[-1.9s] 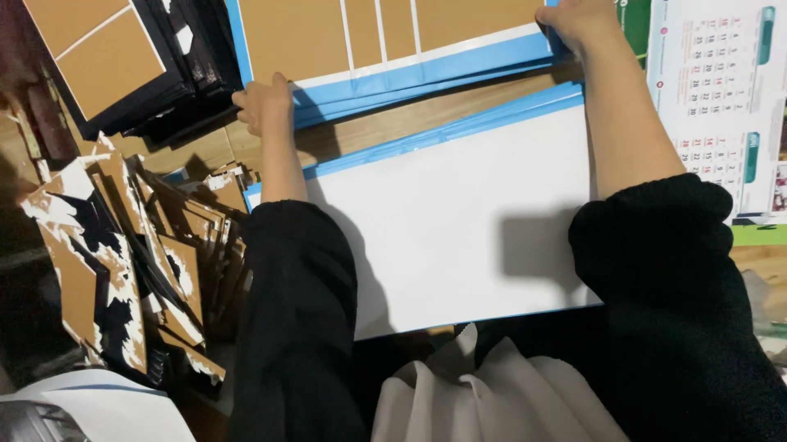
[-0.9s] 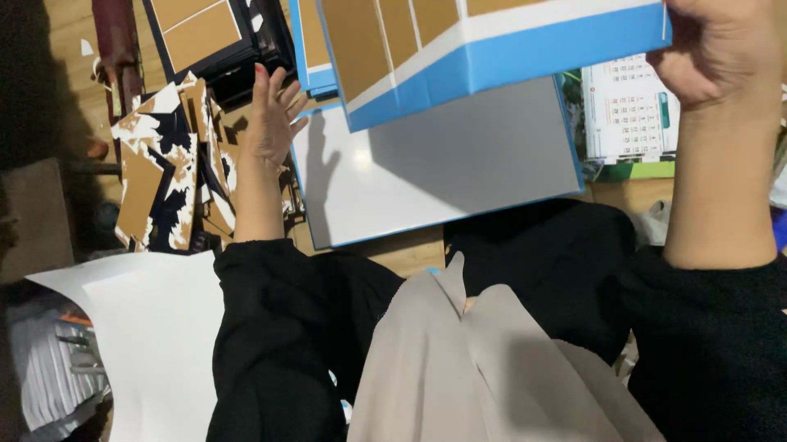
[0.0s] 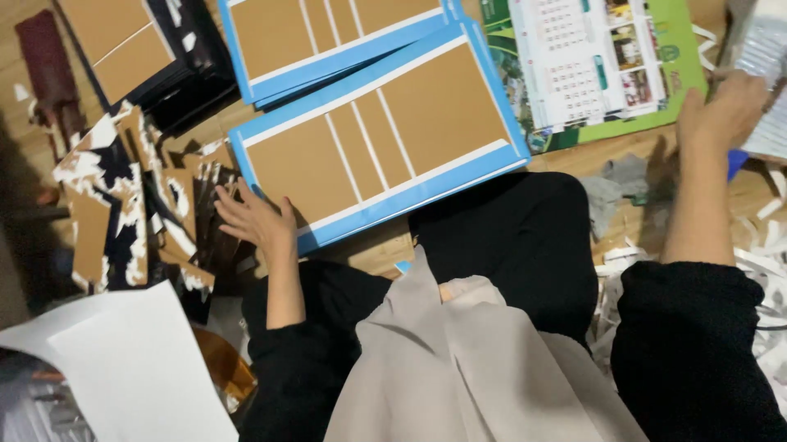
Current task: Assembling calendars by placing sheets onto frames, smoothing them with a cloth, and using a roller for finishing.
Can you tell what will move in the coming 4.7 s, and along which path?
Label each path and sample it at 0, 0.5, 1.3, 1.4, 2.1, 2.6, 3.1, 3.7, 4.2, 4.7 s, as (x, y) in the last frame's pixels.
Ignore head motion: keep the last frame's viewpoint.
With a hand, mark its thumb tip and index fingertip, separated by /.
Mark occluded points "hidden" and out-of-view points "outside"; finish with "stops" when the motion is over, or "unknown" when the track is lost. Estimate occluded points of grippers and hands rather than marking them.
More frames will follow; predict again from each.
blue-handled glue roller: (740, 160) (734, 158) (739, 127) (736, 139) (670, 152) (606, 64) (625, 22) (643, 146) outside (660, 144)
left hand: (281, 199)/(239, 182) (376, 156)/(344, 131) (400, 150)/(374, 126) (400, 149)/(373, 126) (433, 152)/(415, 121) (458, 152)/(445, 116) (455, 149)/(444, 115) (458, 150)/(447, 118) (459, 153)/(442, 117) (459, 155)/(441, 120)
right hand: (699, 94)/(714, 77) (706, 169)/(759, 154) (716, 161)/(745, 128) (712, 169)/(745, 136) (672, 207)/(685, 167) (596, 109)/(607, 71) (627, 68)/(626, 28) (644, 206)/(655, 162) (611, 5)/outside (665, 196)/(673, 159)

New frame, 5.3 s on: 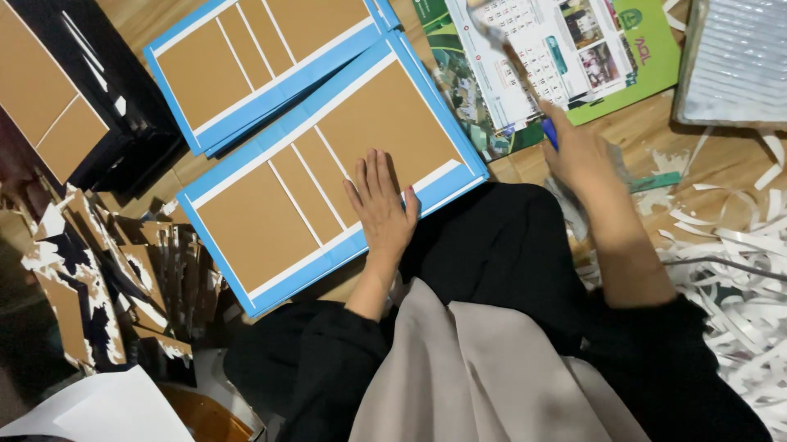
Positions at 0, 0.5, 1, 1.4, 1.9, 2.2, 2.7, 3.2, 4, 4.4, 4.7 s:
blue-handled glue roller: (535, 101) (502, 19) (567, 187) (480, 16) (472, 41) (464, 16) (573, 212) (548, 197) (584, 216) (587, 226) (595, 197)
right hand: (545, 147)/(544, 106) (511, 56)/(501, 4) (581, 238)/(584, 201) (493, 48)/(479, 3) (498, 82)/(472, 34) (483, 54)/(463, 8) (613, 274)/(596, 232) (564, 256)/(566, 214) (624, 277)/(611, 221) (629, 285)/(611, 231) (589, 256)/(603, 202)

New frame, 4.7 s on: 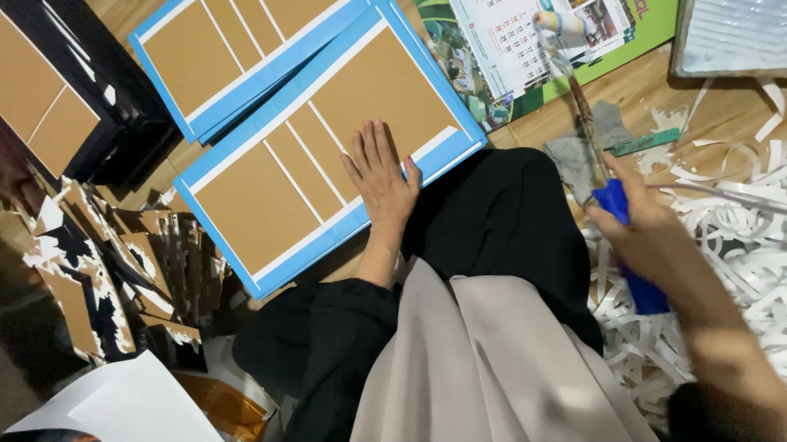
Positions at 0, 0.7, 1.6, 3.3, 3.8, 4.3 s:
blue-handled glue roller: (596, 153) (574, 122) (737, 54) (690, 110) stops
printed calendar sheet with white back: (535, 27) (535, 27) (535, 27) outside outside (304, 39)
left hand: (408, 159)/(378, 124) (407, 161)/(376, 126) (404, 161)/(374, 128) (527, 22)/(511, 2) unknown
right hand: (592, 212)/(605, 157) (563, 160)/(581, 115) (703, 87)/(745, 62) outside outside outside

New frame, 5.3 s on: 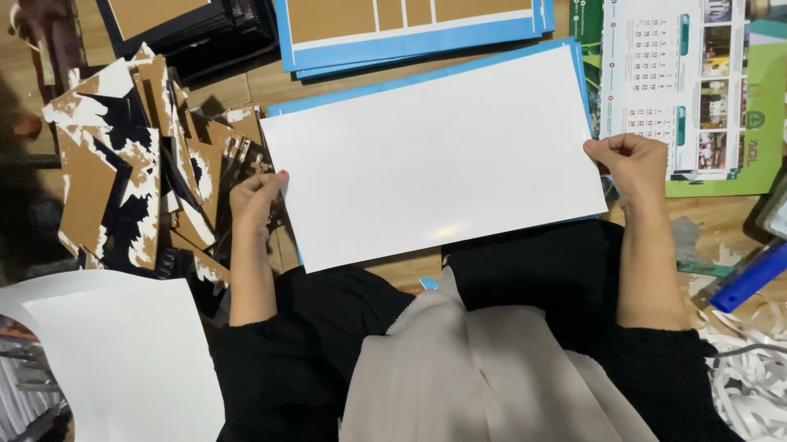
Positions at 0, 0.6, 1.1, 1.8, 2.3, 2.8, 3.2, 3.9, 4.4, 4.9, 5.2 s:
left hand: (285, 175)/(275, 189) (288, 172)/(283, 183) (286, 172)/(282, 180) (290, 158)/(285, 175) (289, 156)/(285, 173) (289, 158)/(285, 173) (289, 160)/(285, 173) (291, 160)/(287, 176) (290, 156)/(285, 172) (292, 161)/(284, 173) (313, 198)/(275, 168)
right hand: (588, 144)/(596, 149) (584, 142)/(596, 152) (581, 145)/(594, 157) (586, 145)/(596, 158) (586, 144)/(596, 155) (584, 141)/(595, 158) (582, 141)/(596, 158) (584, 143)/(599, 156) (584, 140)/(598, 154) (576, 162)/(598, 151) (570, 189)/(599, 151)

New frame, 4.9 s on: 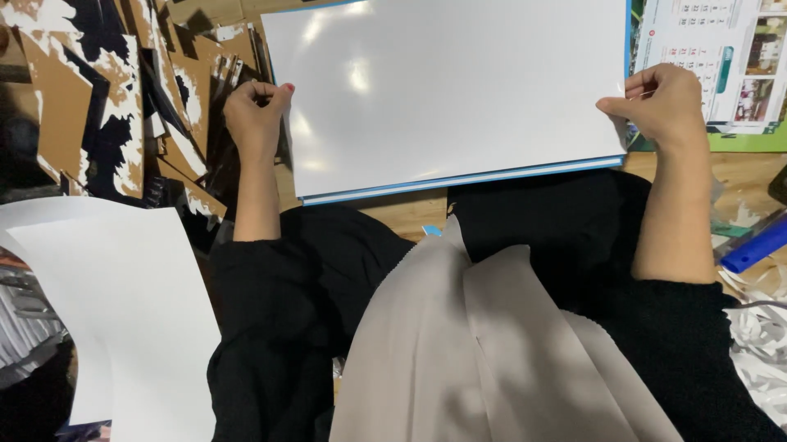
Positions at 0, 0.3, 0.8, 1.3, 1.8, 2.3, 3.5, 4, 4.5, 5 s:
left hand: (288, 87)/(279, 101) (311, 130)/(269, 93) (410, 155)/(361, 103) (454, 163)/(413, 123) (399, 175)/(322, 168) (439, 153)/(419, 108) (349, 116)/(301, 81) (457, 176)/(416, 134) (466, 193)/(439, 147) (429, 202)/(381, 165)
right hand: (601, 104)/(628, 93) (592, 133)/(630, 91) (588, 144)/(626, 85) (474, 123)/(512, 81) (536, 120)/(594, 87) (456, 138)/(483, 93) (595, 59)/(646, 21) (626, 164)/(653, 154) (614, 150)/(624, 147) (737, 201)/(743, 206)

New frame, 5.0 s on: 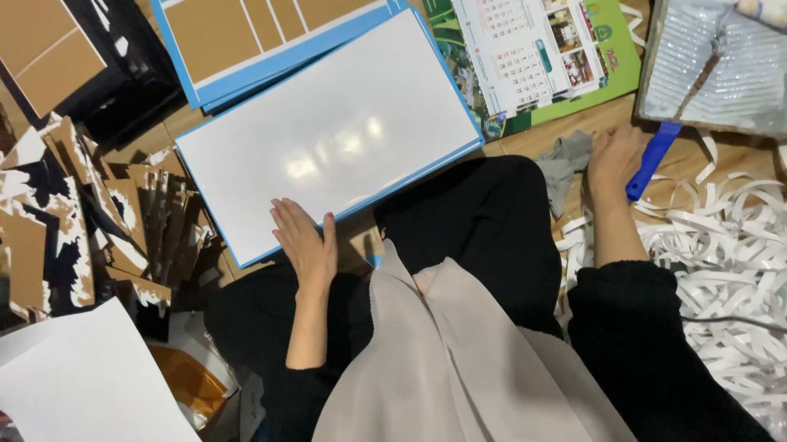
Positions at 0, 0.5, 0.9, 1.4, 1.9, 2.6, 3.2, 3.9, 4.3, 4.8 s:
small green flat tool: (608, 169) (608, 169) (572, 136) (512, 80) (393, 162) (446, 139) (495, 118) (229, 247) (172, 138) (196, 119)
left hand: (326, 214)/(283, 200) (304, 188)/(264, 168) (305, 190)/(264, 168) (306, 193)/(268, 168) (258, 187)/(234, 159) (242, 142)/(222, 135) (275, 163)/(229, 144) (370, 195)/(352, 155) (352, 205)/(327, 169) (346, 193)/(320, 158)
right hand: (603, 136)/(609, 138) (572, 151)/(572, 143) (607, 159)/(636, 145) (501, 96)/(516, 64) (397, 176)/(383, 154) (248, 257)/(245, 252) (491, 134)/(497, 107) (235, 236)/(224, 230) (186, 143)/(179, 136) (215, 119)/(213, 118)

